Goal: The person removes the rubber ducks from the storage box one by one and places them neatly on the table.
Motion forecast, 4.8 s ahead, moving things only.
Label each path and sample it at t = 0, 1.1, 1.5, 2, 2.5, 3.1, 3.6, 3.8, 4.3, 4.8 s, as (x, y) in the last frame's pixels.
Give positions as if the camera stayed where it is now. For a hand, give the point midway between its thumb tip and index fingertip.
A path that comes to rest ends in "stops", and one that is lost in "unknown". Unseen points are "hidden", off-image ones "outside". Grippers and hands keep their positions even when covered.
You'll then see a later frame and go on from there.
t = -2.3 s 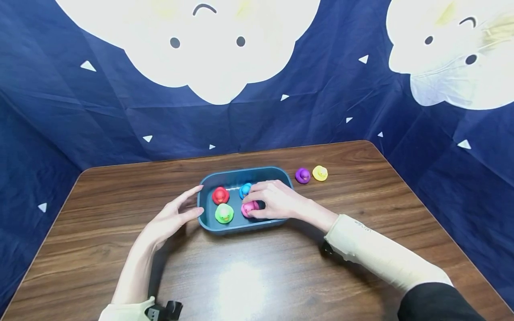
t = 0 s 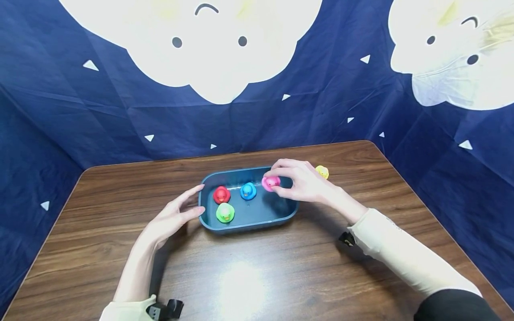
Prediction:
pink rubber duck: (271, 183) (294, 175) (300, 174) (311, 171) (320, 168) (331, 167) (335, 167) (337, 166) (339, 168) (340, 170)
right hand: (262, 184) (286, 175) (293, 175) (305, 172) (315, 170) (327, 167) (332, 166) (333, 166) stops

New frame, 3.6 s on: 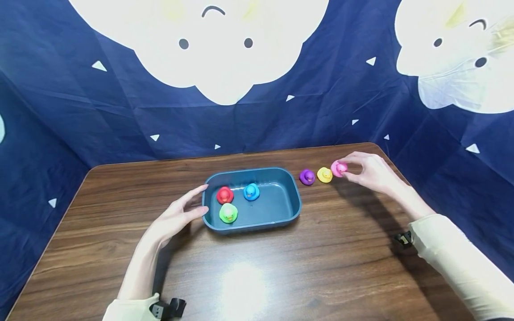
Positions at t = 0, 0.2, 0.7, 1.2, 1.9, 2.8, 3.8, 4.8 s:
right hand: (336, 168) (338, 168) (339, 169) (339, 171) (339, 173) (343, 165) (329, 153) (299, 152)

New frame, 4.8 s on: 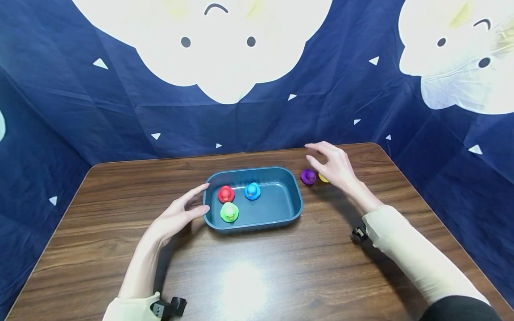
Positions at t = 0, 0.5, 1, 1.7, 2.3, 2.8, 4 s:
right hand: (301, 152) (289, 153) (275, 155) (261, 161) (248, 169) (241, 176) (239, 189)

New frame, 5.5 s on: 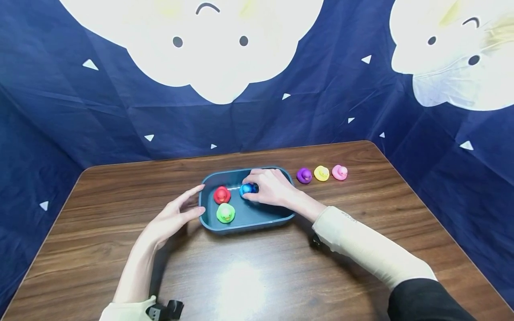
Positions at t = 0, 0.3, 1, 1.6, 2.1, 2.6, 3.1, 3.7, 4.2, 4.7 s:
blue rubber duck: (248, 190) (249, 190) (250, 186) (257, 183) (266, 179) (274, 174) (280, 173) (290, 173) (299, 176) (305, 177)
right hand: (236, 192) (236, 192) (238, 188) (246, 185) (256, 179) (264, 175) (271, 173) (282, 173) (291, 176) (297, 179)

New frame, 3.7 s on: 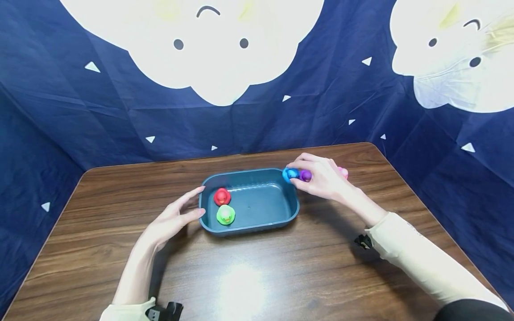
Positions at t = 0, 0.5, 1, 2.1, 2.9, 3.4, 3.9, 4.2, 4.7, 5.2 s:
blue rubber duck: (291, 175) (299, 177) (305, 179) (311, 191) (310, 196) stops
right hand: (282, 175) (291, 178) (297, 180) (304, 195) (303, 199) (303, 198) (303, 198) (302, 191) (301, 177) (290, 171)

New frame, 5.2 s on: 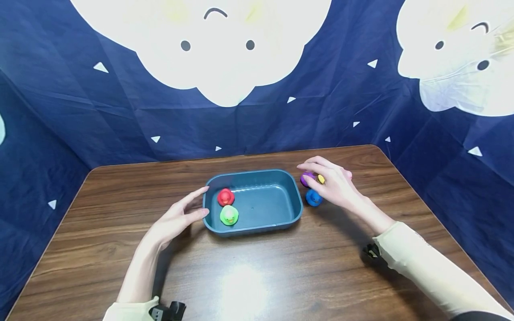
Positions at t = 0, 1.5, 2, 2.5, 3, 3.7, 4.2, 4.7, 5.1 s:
right hand: (295, 173) (251, 184) (236, 193) (225, 201) (221, 207) (219, 214) (219, 218) stops

